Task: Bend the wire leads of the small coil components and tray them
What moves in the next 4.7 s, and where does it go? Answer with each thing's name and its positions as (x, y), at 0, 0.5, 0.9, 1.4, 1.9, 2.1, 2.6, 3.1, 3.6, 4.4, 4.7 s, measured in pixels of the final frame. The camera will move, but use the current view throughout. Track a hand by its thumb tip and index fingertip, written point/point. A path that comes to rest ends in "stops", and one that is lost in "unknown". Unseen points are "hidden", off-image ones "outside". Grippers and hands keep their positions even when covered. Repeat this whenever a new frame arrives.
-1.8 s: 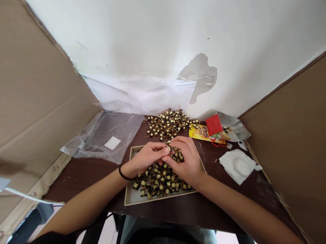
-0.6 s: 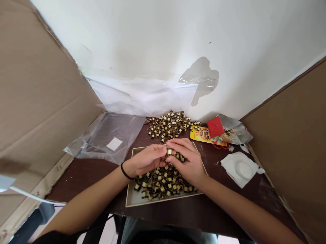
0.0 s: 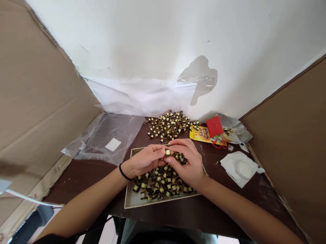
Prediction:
small yellow and black coil with wire leads: (168, 152) (167, 149) (168, 151) (171, 155) (170, 149) (170, 146) (169, 147) stops
left hand: (168, 152)/(171, 153) (168, 149)/(169, 150) (169, 151)/(170, 152) (172, 155)/(172, 154) (170, 150)/(172, 146) (169, 149)/(169, 138) (165, 143)/(163, 151) (163, 142)/(160, 152) (167, 146)/(165, 149) (173, 152)/(169, 138) (167, 147)/(167, 139)
right hand: (168, 156)/(168, 152) (171, 152)/(166, 149) (172, 154)/(165, 149) (180, 153)/(176, 151) (170, 147)/(167, 149) (172, 145)/(170, 148) (169, 146)/(170, 151) (170, 147)/(170, 152) (170, 146)/(170, 152) (170, 147)/(169, 150) (171, 146)/(170, 155)

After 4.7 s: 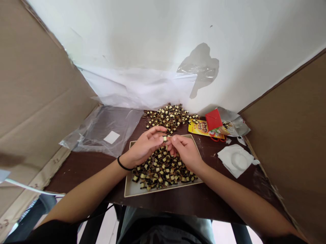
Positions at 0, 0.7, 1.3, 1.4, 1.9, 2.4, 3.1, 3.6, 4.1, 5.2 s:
small yellow and black coil with wire leads: (166, 139) (166, 141) (165, 140) (165, 139) (165, 141) (166, 139) (169, 146) hidden hidden hidden
left hand: (166, 138)/(165, 131) (166, 141)/(168, 133) (167, 140)/(167, 135) (167, 140)/(167, 135) (167, 140)/(167, 135) (166, 139)/(168, 127) (170, 145)/(172, 134) (167, 159)/(171, 157) (145, 163)/(167, 149) (156, 148)/(157, 137)
right hand: (169, 137)/(168, 146) (167, 146)/(167, 142) (171, 144)/(163, 139) (171, 144)/(162, 138) (166, 146)/(162, 140) (175, 137)/(171, 133) (169, 138)/(170, 142) (172, 136)/(172, 140) (170, 141)/(170, 145) (173, 130)/(166, 128)

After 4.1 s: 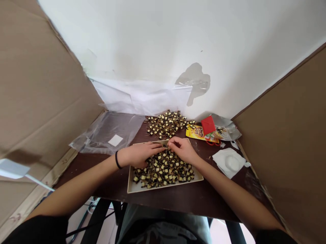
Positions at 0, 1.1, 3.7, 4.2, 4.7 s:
left hand: (147, 164)/(167, 151) (157, 149)/(158, 139) unknown
right hand: (169, 143)/(169, 148) (172, 134)/(166, 132) unknown

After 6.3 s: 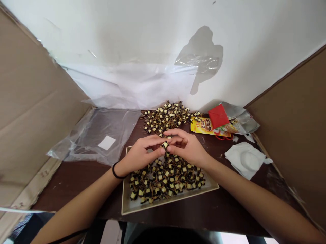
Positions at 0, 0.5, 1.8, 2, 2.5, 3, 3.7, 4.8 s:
left hand: (166, 151)/(171, 142) (167, 152)/(173, 144) (167, 154)/(170, 149) (168, 154)/(170, 148) (168, 156)/(169, 149) (168, 158)/(170, 149) (166, 153)/(169, 154) (169, 153)/(168, 151)
right hand: (166, 149)/(164, 135) (167, 147)/(163, 140) (168, 148)/(164, 138) (174, 135)/(167, 139) (168, 143)/(167, 144) (169, 143)/(168, 145) (166, 152)/(163, 146) (167, 151)/(163, 151)

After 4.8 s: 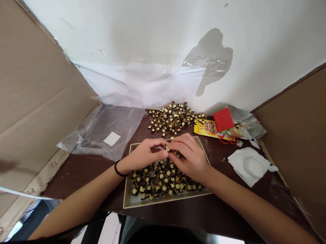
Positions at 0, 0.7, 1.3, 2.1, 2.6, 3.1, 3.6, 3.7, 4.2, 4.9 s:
left hand: (172, 153)/(171, 151) (169, 151)/(173, 147) (167, 148)/(171, 137) (169, 144)/(163, 149) (171, 149)/(168, 146) (172, 156)/(169, 148) (170, 150)/(168, 144) (170, 150)/(168, 144) (169, 151)/(168, 142) (168, 149)/(169, 141)
right hand: (170, 151)/(167, 150) (172, 148)/(168, 143) (166, 154)/(166, 145) (169, 150)/(170, 147) (169, 147)/(170, 148) (168, 148)/(171, 150) (177, 141)/(173, 144) (176, 143)/(173, 146) (172, 147)/(169, 146) (173, 148)/(174, 148)

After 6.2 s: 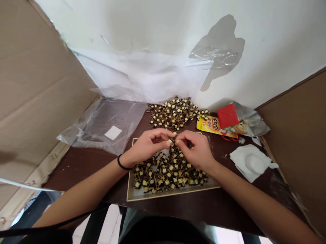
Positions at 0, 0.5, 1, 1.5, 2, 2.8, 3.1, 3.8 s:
small yellow and black coil with wire leads: hidden hidden hidden hidden hidden (195, 158) (182, 152) (181, 156)
left hand: (173, 145)/(174, 137) (172, 142)/(173, 134) (172, 140)/(172, 134) (172, 142)/(169, 137) (170, 139)/(170, 133) (173, 144)/(174, 147) (178, 156)/(182, 142) (179, 159)/(186, 152)
right hand: (178, 141)/(177, 146) (176, 140)/(175, 145) (172, 144)/(170, 134) (173, 143)/(168, 139) (171, 144)/(169, 140) (192, 162)/(192, 160) (185, 151)/(184, 160) (181, 162)/(181, 164)

